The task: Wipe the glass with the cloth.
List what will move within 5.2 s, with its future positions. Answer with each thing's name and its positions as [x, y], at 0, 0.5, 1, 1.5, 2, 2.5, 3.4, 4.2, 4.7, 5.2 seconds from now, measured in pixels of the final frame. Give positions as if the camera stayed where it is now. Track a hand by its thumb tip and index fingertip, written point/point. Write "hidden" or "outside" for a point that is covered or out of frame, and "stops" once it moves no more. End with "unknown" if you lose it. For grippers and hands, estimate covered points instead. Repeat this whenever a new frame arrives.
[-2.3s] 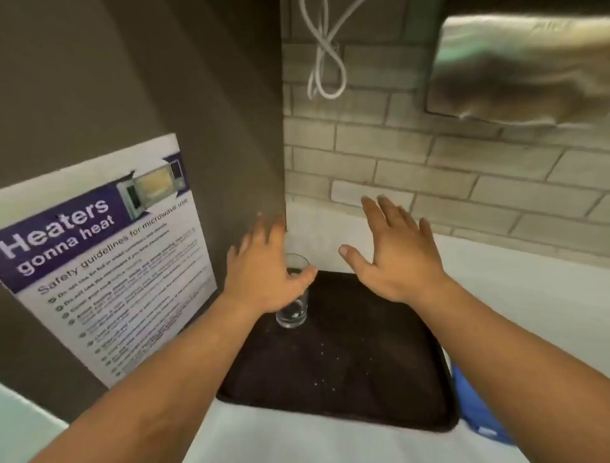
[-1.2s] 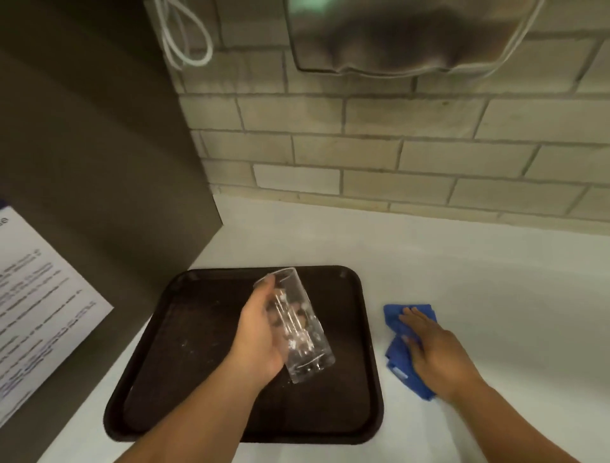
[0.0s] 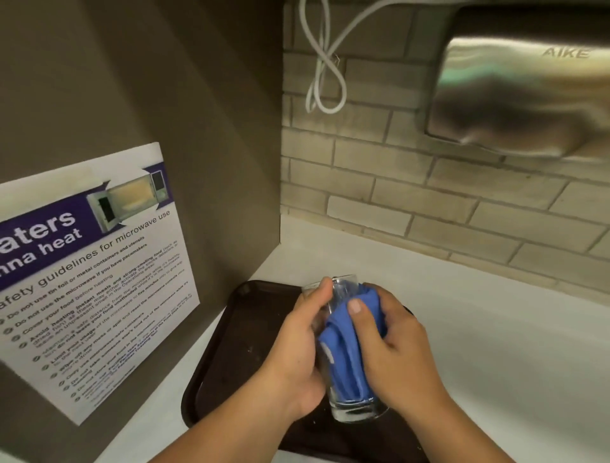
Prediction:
clear drinking glass: [343, 348] [340, 334] [326, 323] [333, 337] [321, 323] [332, 331] [340, 330] [335, 320] [326, 309] [321, 303]
blue cloth: [349, 344] [342, 321] [351, 343] [340, 330] [348, 361] [340, 322] [355, 314] [352, 324] [356, 323] [347, 324]
left hand: [336, 289]/[358, 302] [336, 269]/[360, 288] [319, 256]/[343, 285] [332, 273]/[355, 302] [311, 260]/[337, 299] [317, 268]/[351, 293] [337, 270]/[363, 294] [318, 271]/[347, 296] [304, 255]/[341, 285] [296, 249]/[338, 281]
right hand: [352, 302]/[347, 296] [355, 282]/[342, 290] [346, 303]/[327, 303] [344, 287]/[333, 302] [330, 335]/[320, 306] [345, 278]/[333, 291] [350, 277]/[336, 278] [339, 293]/[334, 283] [340, 296]/[326, 278] [318, 313]/[320, 276]

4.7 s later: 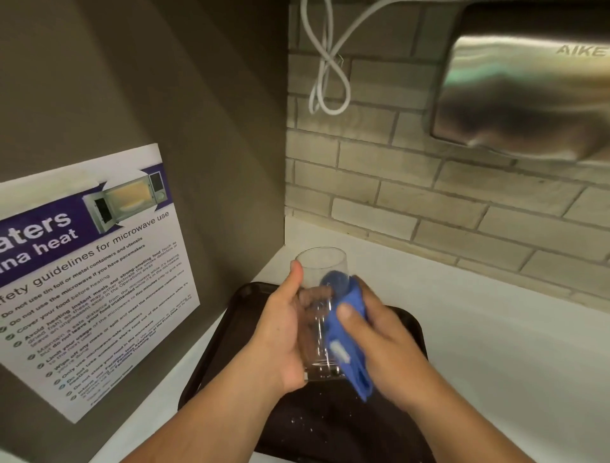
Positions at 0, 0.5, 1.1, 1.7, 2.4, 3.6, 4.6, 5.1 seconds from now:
clear drinking glass: [322, 315] [318, 309] [327, 312] [331, 320] [328, 309] [325, 302] [332, 312] [333, 304]
blue cloth: [346, 334] [339, 335] [348, 304] [339, 301] [339, 297] [341, 311] [340, 289] [346, 287]
left hand: [302, 259]/[341, 290] [295, 253]/[338, 286] [317, 261]/[346, 284] [321, 265]/[355, 282] [292, 263]/[343, 280] [298, 261]/[340, 279] [314, 253]/[352, 271] [318, 250]/[353, 278]
right hand: [336, 302]/[324, 284] [313, 320]/[318, 281] [354, 263]/[331, 278] [346, 261]/[332, 277] [352, 251]/[332, 273] [332, 288]/[327, 259] [337, 260]/[331, 268] [340, 258]/[339, 260]

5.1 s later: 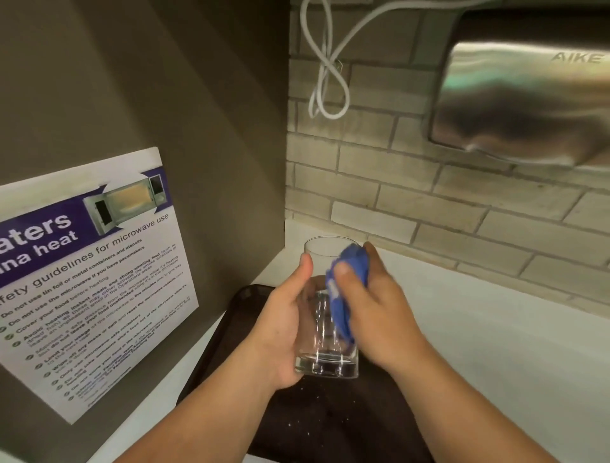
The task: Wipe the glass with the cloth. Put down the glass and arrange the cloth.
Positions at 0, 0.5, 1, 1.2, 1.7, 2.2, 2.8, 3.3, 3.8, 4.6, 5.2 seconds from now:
clear drinking glass: [329, 307] [326, 311] [324, 310] [322, 307] [326, 310] [314, 304] [317, 292] [275, 336] [279, 340] stops
blue cloth: [343, 290] [333, 302] [339, 293] [336, 287] [340, 291] [336, 316] [337, 336] [355, 328] [330, 271] [497, 342] [478, 438]
left hand: [316, 253]/[351, 281] [307, 256]/[347, 282] [295, 257]/[336, 286] [312, 252]/[348, 277] [301, 257]/[340, 278] [295, 259]/[326, 287] [340, 283]/[318, 254] [301, 352]/[276, 310] [340, 255]/[345, 191] [480, 287]/[472, 287] outside/[457, 402]
right hand: [337, 261]/[336, 263] [334, 269]/[332, 269] [332, 270]/[329, 269] [337, 251]/[325, 267] [335, 258]/[334, 273] [305, 311]/[336, 260] [343, 293]/[312, 304] [359, 289]/[359, 303] [344, 256]/[323, 251] [528, 307]/[511, 310] [499, 452]/[488, 443]

